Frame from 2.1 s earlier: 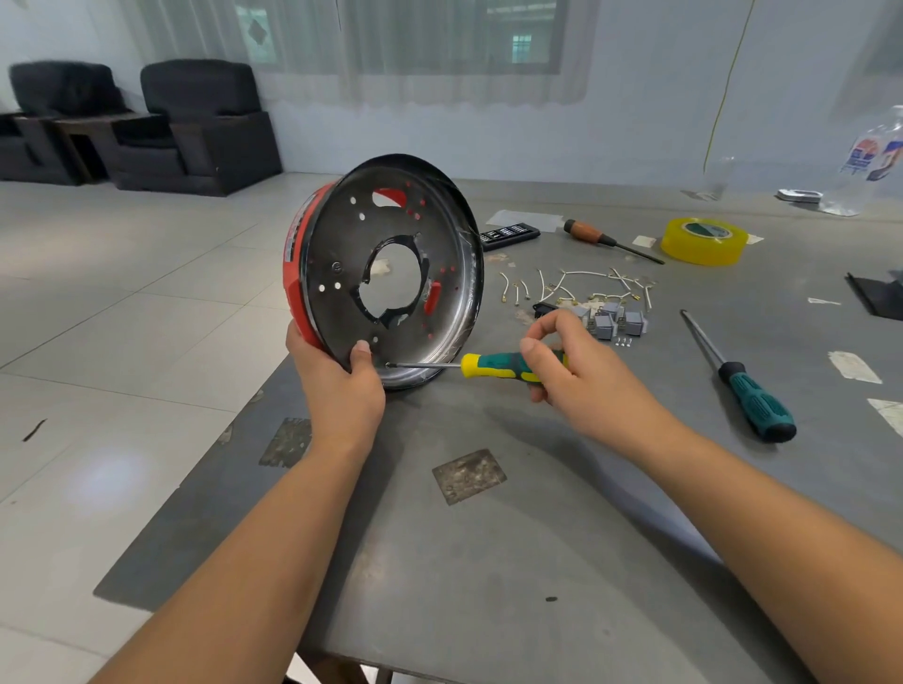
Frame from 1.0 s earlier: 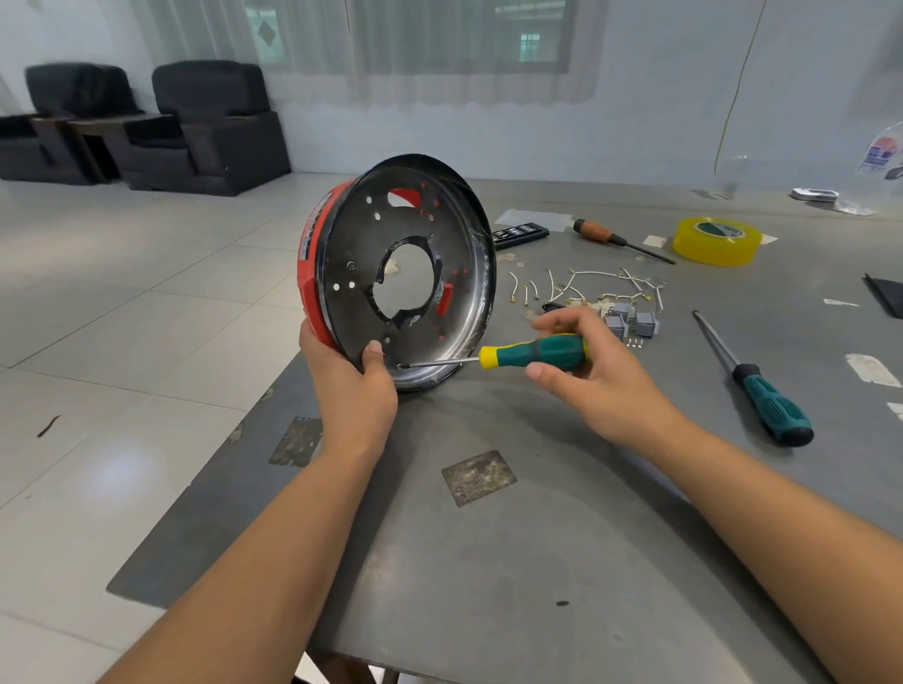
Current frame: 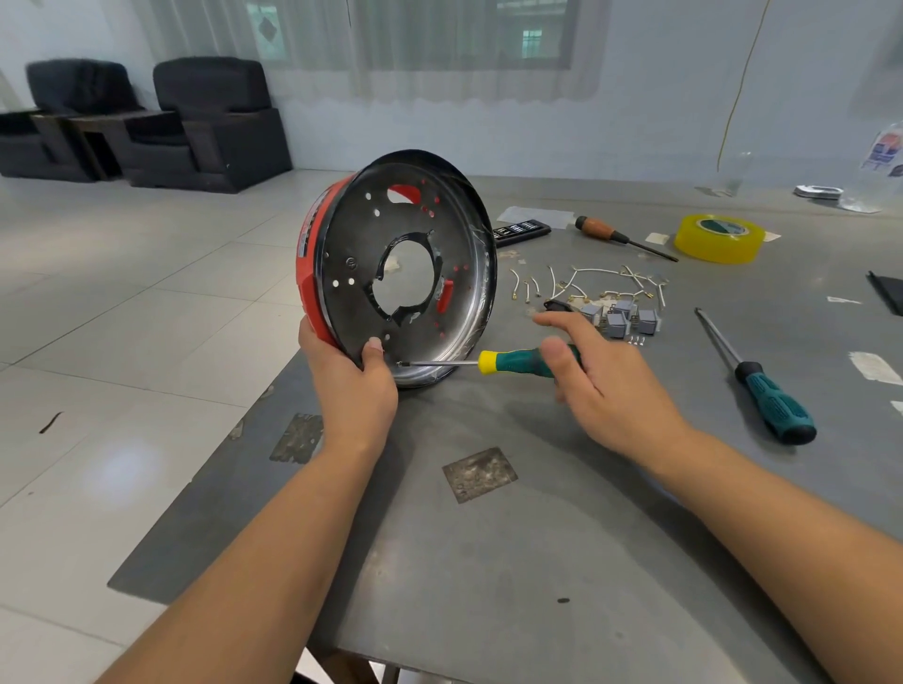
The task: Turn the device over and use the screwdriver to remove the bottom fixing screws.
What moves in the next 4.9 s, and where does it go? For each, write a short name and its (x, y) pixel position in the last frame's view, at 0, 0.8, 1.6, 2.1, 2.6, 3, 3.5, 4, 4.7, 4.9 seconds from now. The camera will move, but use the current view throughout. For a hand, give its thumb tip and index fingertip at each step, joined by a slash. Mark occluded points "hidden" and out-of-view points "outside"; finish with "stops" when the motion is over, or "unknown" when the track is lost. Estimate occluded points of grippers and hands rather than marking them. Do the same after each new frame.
red plastic ring housing: (308, 261) (291, 267) (288, 270) (294, 268) (294, 269) (296, 271) (292, 272) (290, 276) (306, 272) (312, 267)
green and yellow screwdriver: (501, 362) (489, 361) (490, 359) (498, 359) (504, 358) (509, 371) (516, 367) (527, 368) (507, 405) (507, 412)
right hand: (544, 340)/(534, 317) (524, 382)/(520, 331) (523, 381)/(522, 333) (535, 345)/(531, 300) (545, 374)/(532, 332) (529, 379)/(526, 362) (532, 381)/(535, 363) (547, 376)/(549, 361) (523, 406)/(514, 393) (485, 363)/(487, 365)

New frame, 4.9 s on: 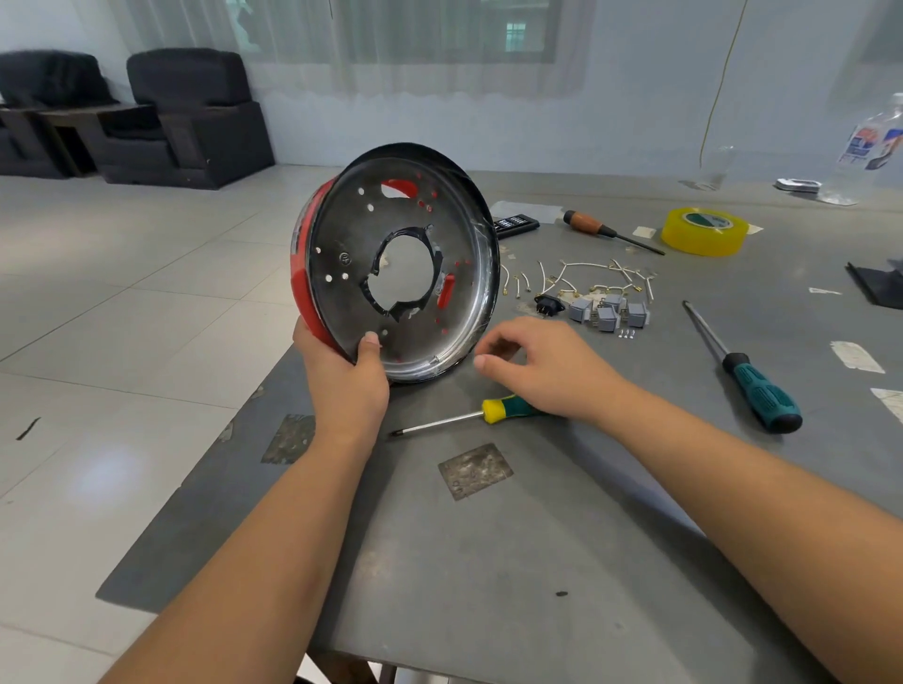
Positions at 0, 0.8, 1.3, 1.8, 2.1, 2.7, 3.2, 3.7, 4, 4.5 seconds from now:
round black metal base pan: (402, 265) (412, 268) (407, 269) (407, 269) (407, 269) (404, 269) (401, 270) (421, 273) (431, 277) (477, 305)
red plastic ring housing: (301, 265) (305, 257) (307, 255) (316, 261) (315, 261) (309, 265) (304, 269) (323, 277) (329, 288) (362, 308)
green and yellow screwdriver: (502, 409) (502, 409) (502, 409) (502, 409) (502, 409) (503, 408) (613, 342) (679, 347) (686, 352) (702, 361)
left hand: (368, 333)/(317, 303) (373, 334)/(324, 297) (371, 334)/(320, 301) (372, 334)/(322, 304) (372, 334)/(319, 302) (369, 332)/(318, 308) (366, 334)/(318, 314) (382, 334)/(338, 308) (385, 339)/(354, 311) (388, 305)/(389, 312)
right hand: (478, 359)/(480, 361) (443, 359)/(449, 363) (604, 324)/(595, 319) (653, 320)/(644, 325) (648, 328)/(642, 333) (509, 414)/(493, 388) (609, 346)/(623, 340) (696, 364)/(697, 351) (627, 324)/(648, 317) (555, 346)/(549, 346)

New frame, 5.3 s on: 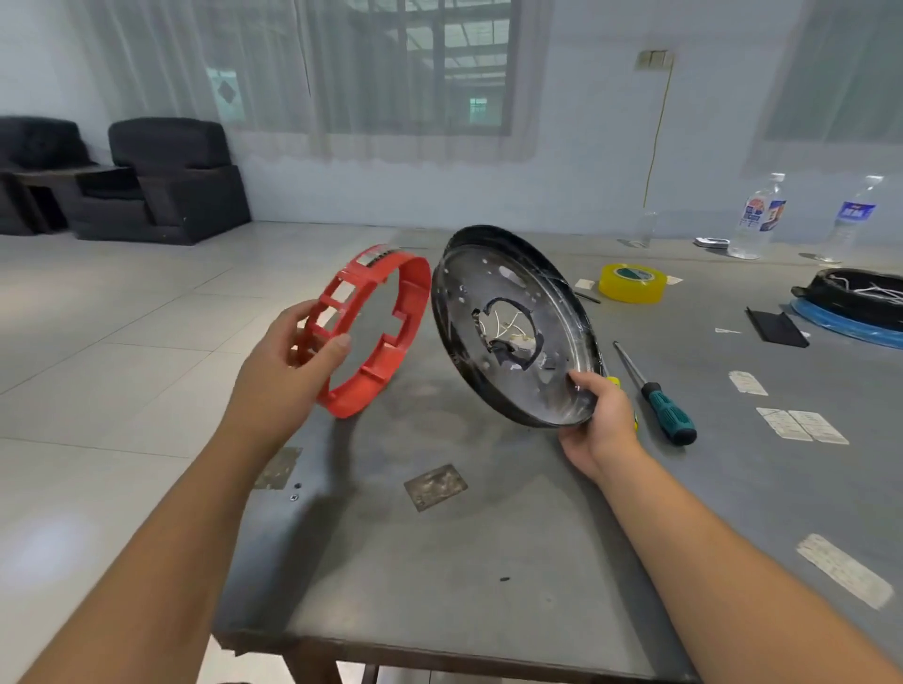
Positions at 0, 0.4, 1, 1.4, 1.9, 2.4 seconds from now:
round black metal base pan: (516, 327) (485, 352) (503, 314) (537, 377) (533, 448) (526, 439)
red plastic ring housing: (365, 331) (357, 407) (358, 419) stops
left hand: (348, 331)/(333, 301) (331, 474)/(354, 427) (370, 340)/(390, 339) (412, 341)/(453, 393) (454, 448)/(443, 438) (502, 493)/(494, 442)
right hand: (563, 378)/(563, 370) (551, 385)/(549, 375) (584, 335)/(579, 328) (627, 391)/(620, 378) (610, 544)/(571, 426) (579, 508)/(562, 415)

